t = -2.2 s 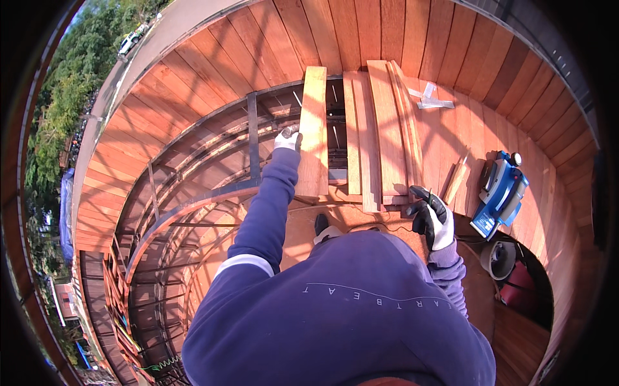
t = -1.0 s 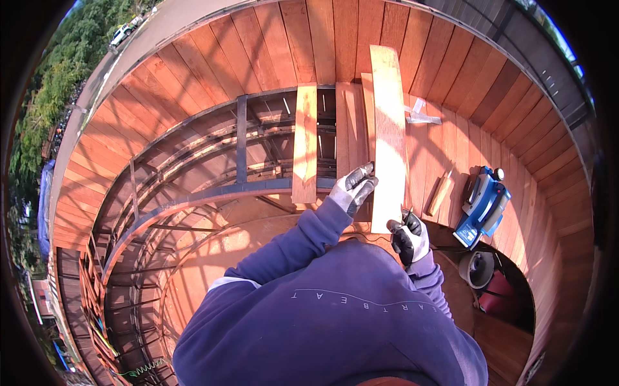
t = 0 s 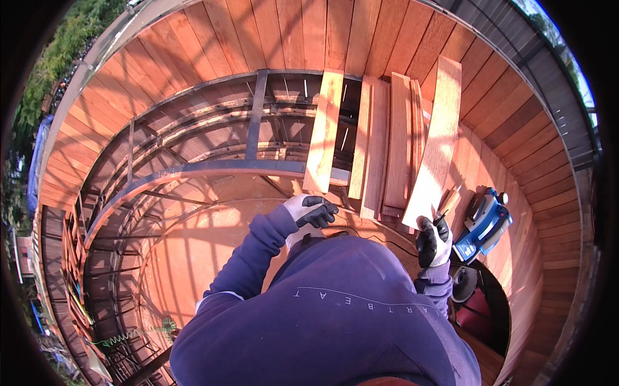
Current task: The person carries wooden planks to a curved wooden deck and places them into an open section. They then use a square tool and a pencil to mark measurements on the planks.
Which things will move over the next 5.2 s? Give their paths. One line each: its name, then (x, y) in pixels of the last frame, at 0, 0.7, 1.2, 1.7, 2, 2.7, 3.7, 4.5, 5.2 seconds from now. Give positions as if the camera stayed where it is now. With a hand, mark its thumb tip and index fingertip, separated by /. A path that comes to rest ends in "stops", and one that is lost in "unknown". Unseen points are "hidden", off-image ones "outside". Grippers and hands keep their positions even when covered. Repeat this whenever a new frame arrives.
long light reddish wooden plank: (438, 143) (297, 132) (308, 131) (312, 134) stops
dark pencil: (442, 217) (348, 183) (419, 176) (414, 175) (413, 175) (341, 199) (347, 201) (343, 196) (340, 201)
left hand: (325, 204)/(333, 210) (292, 133)/(291, 133) (302, 134)/(301, 134) (302, 135)/(301, 134) (306, 134)/(305, 133) (308, 133)/(309, 134) (310, 136)/(308, 136) (313, 135)/(309, 136) (307, 125)/(313, 125)
right hand: (425, 221)/(423, 209) (349, 191)/(348, 180) (414, 180)/(424, 174) (409, 178)/(422, 172) (408, 178)/(421, 172) (334, 193)/(331, 197) (338, 193)/(338, 205) (337, 191)/(331, 203) (339, 195)/(331, 198)

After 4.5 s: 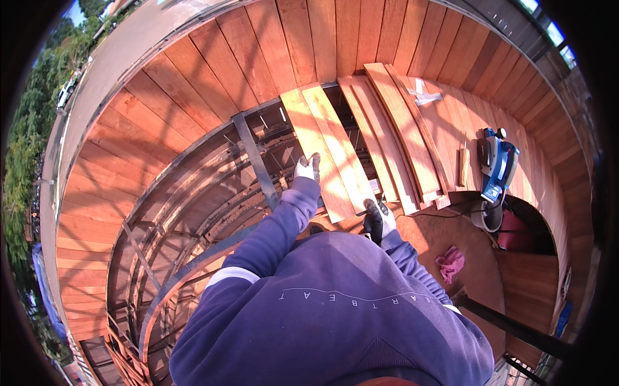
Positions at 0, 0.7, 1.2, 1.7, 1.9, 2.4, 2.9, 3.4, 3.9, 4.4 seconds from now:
long light reddish wooden plank: (317, 154) (318, 155) (314, 156) (315, 156) (317, 155) (315, 154) (315, 156) (303, 156) (315, 154) (311, 154)
dark pencil: (377, 203) (375, 208) (376, 209) (378, 213) (379, 208) (376, 203) (378, 212) (458, 174) (439, 131) (433, 136)
left hand: (316, 157)/(311, 159) (311, 152)/(313, 149) (316, 156)/(312, 158) (316, 155)/(315, 156) (314, 156)/(314, 153) (317, 155)/(316, 153) (307, 152)/(310, 152) (290, 156)/(286, 154) (319, 180)/(298, 168) (311, 178)/(295, 169)
right hand: (369, 201)/(369, 213) (374, 204)/(365, 209) (370, 207)/(363, 211) (372, 212)/(364, 214) (369, 202)/(362, 211) (370, 200)/(364, 207) (377, 217)/(371, 216) (456, 185)/(451, 167) (442, 145)/(442, 129) (439, 147)/(441, 135)

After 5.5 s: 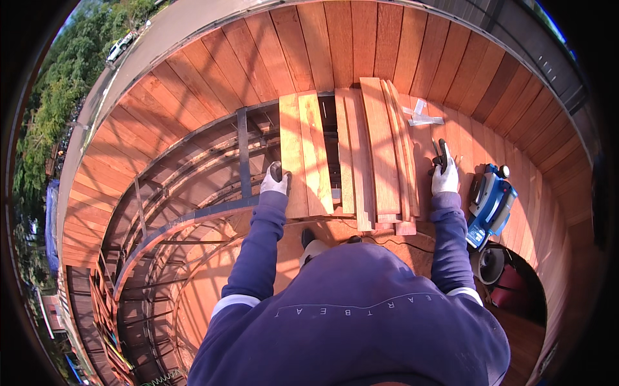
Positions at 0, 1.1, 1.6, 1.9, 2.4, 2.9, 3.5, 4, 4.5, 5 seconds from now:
dark pencil: (437, 151) hidden (334, 221) (274, 241) (194, 286) (161, 290) (146, 320) (159, 307) (171, 294) hidden
left hand: (285, 174)/(276, 163) (286, 171)/(281, 164) (291, 205)/(289, 194) (258, 247)/(259, 241) (183, 302)/(184, 299) (164, 313)/(165, 309) (152, 345)/(152, 342) (128, 344)/(127, 342) (117, 330)/(112, 333) (104, 329)/(98, 326)
right hand: (439, 165)/(442, 147) (499, 184)/(495, 171) (344, 219)/(332, 210) (282, 237)/(273, 237) (199, 284)/(194, 287) (164, 285)/(159, 289) (147, 317)/(148, 320) (172, 287)/(178, 288) (169, 294)/(173, 297) (188, 334)/(191, 339)

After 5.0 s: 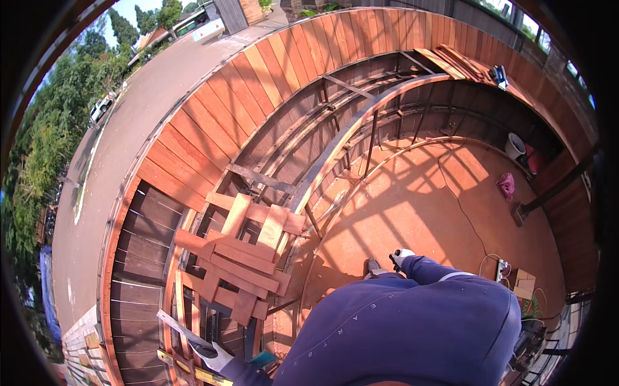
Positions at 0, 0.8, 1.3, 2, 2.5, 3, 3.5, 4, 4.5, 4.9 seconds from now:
dark pencil: hidden hidden hidden hidden (477, 93) (475, 87) (475, 79) (473, 73) (472, 75) (472, 81)
metal try square with turquoise handle: (200, 344) (448, 152) (462, 92) (458, 89) (452, 80) (453, 83) (464, 74) (461, 69) (456, 80) (457, 81)
left hand: (212, 339)/(191, 338) (441, 147)/(438, 139) (461, 98)/(457, 87) (458, 95)/(457, 89) (459, 88)/(459, 83) (460, 90)/(458, 85) (465, 80)/(463, 76) (464, 76)/(459, 71) (457, 85)/(455, 82) (457, 86)/(455, 84)
right hand: (392, 256)/(396, 262) (466, 272)/(464, 275) (474, 223)/(469, 228) (469, 166)/(469, 171) (478, 93)/(474, 91) (473, 86)/(470, 85) (472, 78)/(469, 78) (470, 74)/(468, 72) (474, 76)/(470, 75) (473, 81)/(470, 81)

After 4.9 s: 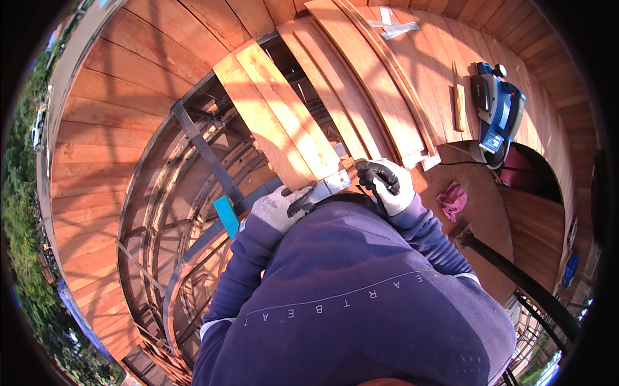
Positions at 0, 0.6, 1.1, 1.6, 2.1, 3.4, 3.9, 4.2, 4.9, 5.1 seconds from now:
dark pencil: (372, 171) (371, 174) (402, 204) hidden hidden hidden (544, 310) (567, 296) (580, 263) (580, 266)
metal try square with turquoise handle: (304, 199) (306, 197) (332, 210) (379, 288) (434, 339) (524, 311) (554, 278) (563, 262) (560, 257) (560, 258)
left hand: (303, 215)/(307, 189) (306, 214)/(307, 190) (317, 221)/(338, 199) (364, 292)/(375, 284) (424, 345)/(432, 340) (524, 311)/(524, 309) (552, 281)/(553, 276) (562, 266)/(563, 260) (558, 259)/(561, 255) (558, 260)/(561, 256)
right hand: (372, 180)/(364, 168) (370, 185)/(363, 169) (401, 221)/(400, 208) (342, 310)/(336, 311) (379, 329)/(375, 330) (453, 317)/(449, 318) (542, 308)/(542, 307) (564, 294)/(566, 293) (575, 268)/(577, 265) (575, 269)/(577, 266)

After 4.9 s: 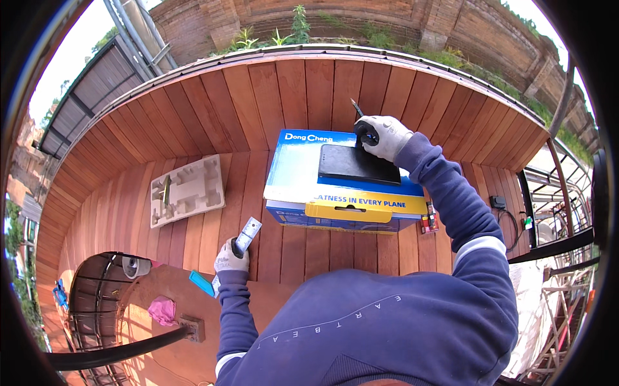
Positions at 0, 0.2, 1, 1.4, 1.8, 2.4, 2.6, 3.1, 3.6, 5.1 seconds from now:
dark pencil: (359, 110) (380, 107) (413, 133) (397, 143) (395, 142) (359, 130) (361, 130) (358, 135) (381, 124) (417, 152)
metal try square with turquoise handle: (242, 241) (244, 242) (241, 243) (235, 255) (207, 279) (237, 256) (238, 256) (240, 255) (239, 252) (234, 254)
smartphone in black flip case: (359, 164) (362, 168) (359, 182) (358, 189) (358, 183) (348, 176) (347, 176) (348, 178) (350, 175) (357, 176)
left hand: (244, 249)/(235, 238) (246, 250)/(237, 239) (240, 254)/(234, 240) (238, 258)/(232, 245) (238, 260)/(231, 253) (241, 263)/(232, 251) unknown
right hand: (366, 143)/(362, 129) (376, 139)/(376, 122) (404, 172)/(400, 140) (392, 196)/(382, 143) (391, 195)/(376, 147) (374, 190)/(348, 140) (375, 191)/(348, 140) (375, 193)/(346, 141) (388, 193)/(363, 134) (399, 213)/(390, 156)

